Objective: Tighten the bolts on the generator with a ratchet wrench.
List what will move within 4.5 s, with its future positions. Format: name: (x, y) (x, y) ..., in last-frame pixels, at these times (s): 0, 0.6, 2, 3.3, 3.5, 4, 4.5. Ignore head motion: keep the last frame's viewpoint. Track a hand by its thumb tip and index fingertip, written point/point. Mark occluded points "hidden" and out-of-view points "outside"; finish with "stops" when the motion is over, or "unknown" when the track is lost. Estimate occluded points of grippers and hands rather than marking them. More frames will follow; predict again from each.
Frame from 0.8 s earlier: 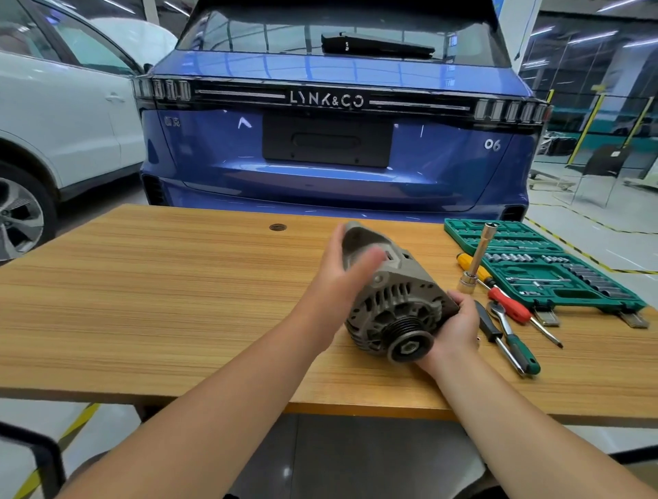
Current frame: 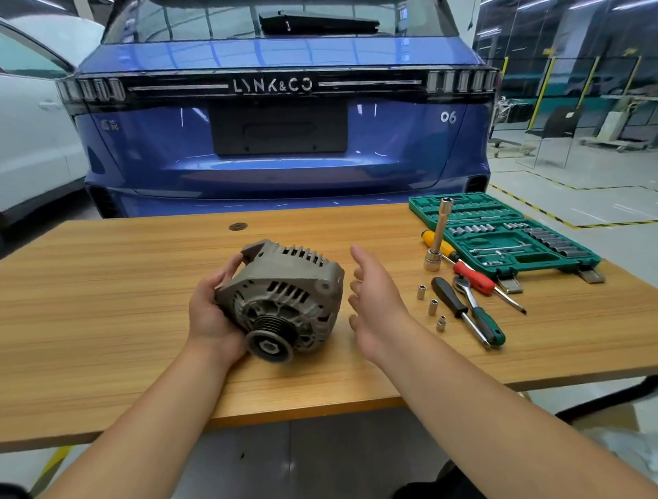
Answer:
gray metal generator (alternator): (282, 298) (290, 298) (288, 289) (300, 278) stops
left hand: (225, 271)/(248, 257) (191, 260)/(230, 251) (230, 230)/(245, 242) (250, 228)/(268, 251) (257, 232)/(285, 246) (259, 259)/(275, 258) (265, 260)/(274, 261)
right hand: (353, 246)/(335, 259) (336, 302)/(320, 274) (319, 246)/(329, 241) (328, 233)/(317, 241) (321, 244)/(327, 244) stops

